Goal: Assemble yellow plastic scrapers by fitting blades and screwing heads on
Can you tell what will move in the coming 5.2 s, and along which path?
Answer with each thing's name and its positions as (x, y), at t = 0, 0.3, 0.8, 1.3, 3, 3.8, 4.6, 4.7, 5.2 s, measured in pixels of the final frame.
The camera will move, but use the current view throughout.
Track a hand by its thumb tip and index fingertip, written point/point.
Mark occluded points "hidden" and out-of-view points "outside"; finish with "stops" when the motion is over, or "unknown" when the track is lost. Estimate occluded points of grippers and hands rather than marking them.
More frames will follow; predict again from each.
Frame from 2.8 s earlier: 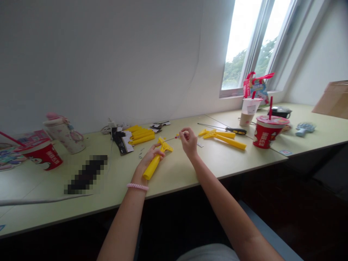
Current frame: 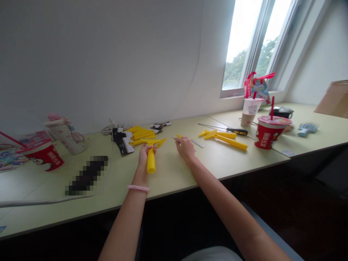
yellow plastic scraper: (151, 157) (152, 157) (152, 147) (150, 148) hidden (194, 159) (195, 167) (194, 165) (140, 141)
black and white cardboard sleeve: (157, 128) (157, 128) (155, 122) (158, 126) (172, 148) (177, 139) (173, 150) (171, 149) (124, 147)
left hand: (154, 147)/(150, 139) (156, 147)/(152, 139) (152, 135)/(148, 130) (150, 136)/(147, 133) unknown
right hand: (178, 141)/(174, 139) (176, 146)/(176, 145) (156, 127)/(159, 123) (156, 131)/(159, 128) (188, 147)/(180, 139) (186, 139)/(184, 136) (182, 146)/(180, 145) (182, 145)/(180, 144) (190, 138)/(186, 139)

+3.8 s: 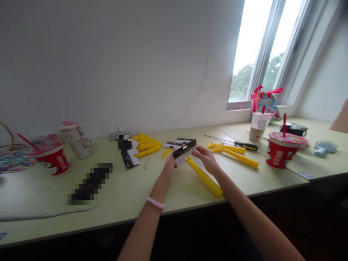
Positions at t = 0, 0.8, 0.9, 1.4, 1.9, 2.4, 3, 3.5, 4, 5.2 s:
yellow plastic scraper: (201, 175) (202, 183) (201, 181) (146, 151) (146, 153) (148, 147) (149, 150) stops
black and white cardboard sleeve: (184, 152) (180, 164) (178, 162) (130, 157) (131, 157) (134, 148) (133, 149) stops
yellow plastic scraper: (237, 156) (237, 156) (237, 156) (237, 156) (237, 156) (237, 156) (237, 156) (210, 148) (172, 176) (177, 183)
metal scraper blade: (198, 160) (198, 160) (198, 160) (198, 160) (198, 160) (198, 160) (198, 160) (198, 160) hidden (185, 148)
left hand: (176, 148)/(183, 148) (177, 162)/(175, 151) (176, 165)/(174, 149) (131, 158)/(132, 151) (135, 163)/(135, 160) (136, 158)/(135, 152) (135, 159)/(135, 152) (172, 150)/(174, 148) (162, 156)/(166, 158) (174, 157)/(173, 159)
right hand: (193, 152)/(190, 149) (188, 159)/(186, 158) (188, 158)/(186, 156) (196, 150)/(193, 152) (191, 158)/(189, 162) (190, 161)/(188, 165) (226, 154)/(224, 147) (210, 151)/(208, 149) (182, 158)/(184, 161) (185, 148)/(186, 145)

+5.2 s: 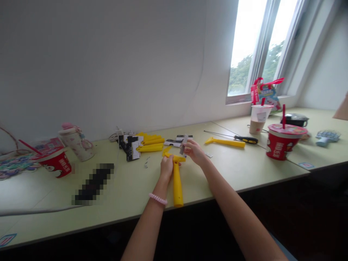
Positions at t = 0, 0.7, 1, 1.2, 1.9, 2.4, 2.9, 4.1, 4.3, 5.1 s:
metal scraper blade: (184, 145) (186, 148) (185, 149) (185, 149) (180, 148) (174, 153) (172, 152) (173, 152) (172, 151) (170, 154)
left hand: (174, 154)/(173, 156) (178, 155)/(176, 157) (178, 155)/(176, 157) (179, 155)/(177, 157) (178, 153)/(178, 156) (178, 156)/(177, 155) (177, 155)/(175, 154) (168, 150)/(169, 153) (173, 151)/(174, 154) (170, 154)/(170, 156)
right hand: (184, 145)/(185, 142) (185, 146)/(185, 144) (184, 147)/(184, 147) (184, 147)/(183, 146) (179, 154)/(182, 150) (181, 153)/(178, 152) (180, 155)/(179, 159) (181, 153)/(181, 155) (181, 153)/(182, 155) (189, 148)/(186, 148)

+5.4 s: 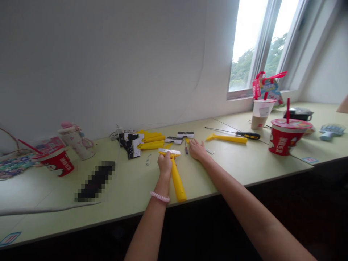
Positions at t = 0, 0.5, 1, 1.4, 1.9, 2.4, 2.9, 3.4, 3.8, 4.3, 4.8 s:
yellow plastic clamp plate: (188, 141) (191, 147) (190, 148) (191, 148) (182, 141) (177, 147) (176, 148) (175, 151) (174, 153) stops
left hand: (170, 152)/(170, 154) (172, 152)/(173, 154) (174, 152)/(174, 154) (173, 152)/(173, 154) (177, 152)/(176, 154) (175, 151)/(176, 153) (173, 150)/(176, 152) (164, 151)/(168, 153) stops
right hand: (191, 147)/(188, 143) (195, 147)/(193, 147) (191, 148)/(193, 148) (189, 150)/(193, 147) (184, 148)/(180, 142) (182, 151)/(179, 152) (180, 152)/(178, 152) (181, 154)/(179, 153) (181, 156)/(177, 153) stops

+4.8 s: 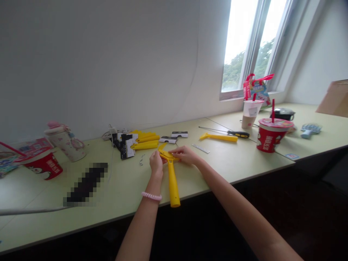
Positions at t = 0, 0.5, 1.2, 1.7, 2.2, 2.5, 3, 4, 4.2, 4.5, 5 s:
yellow plastic clamp plate: (167, 154) (166, 154) (166, 154) (166, 156) (168, 152) (167, 151) (167, 151) (181, 158) (182, 158) stops
left hand: (159, 152)/(162, 153) (159, 152)/(161, 153) (158, 154)/(161, 153) (160, 155)/(162, 154) (161, 149)/(166, 151) (170, 149)/(166, 148) (169, 151)/(166, 150) (180, 156)/(181, 158) (181, 157)/(182, 158) (182, 157)/(183, 159) (183, 158)/(184, 161)
right hand: (173, 155)/(169, 153) (171, 156)/(167, 153) (171, 157)/(168, 154) (172, 158)/(168, 154) (173, 156)/(169, 151) (174, 155)/(169, 150) (174, 156)/(169, 151) (175, 150)/(175, 153) (175, 152)/(177, 155) (176, 152)/(177, 153) (177, 153)/(174, 150)

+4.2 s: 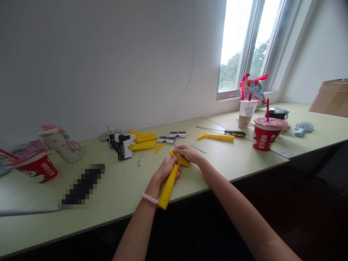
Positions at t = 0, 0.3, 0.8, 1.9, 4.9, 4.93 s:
right hand: (173, 152)/(174, 155) (174, 152)/(174, 153) (175, 153)/(172, 151) (177, 152)/(174, 145) (154, 153)/(152, 152) (156, 152)/(154, 152)

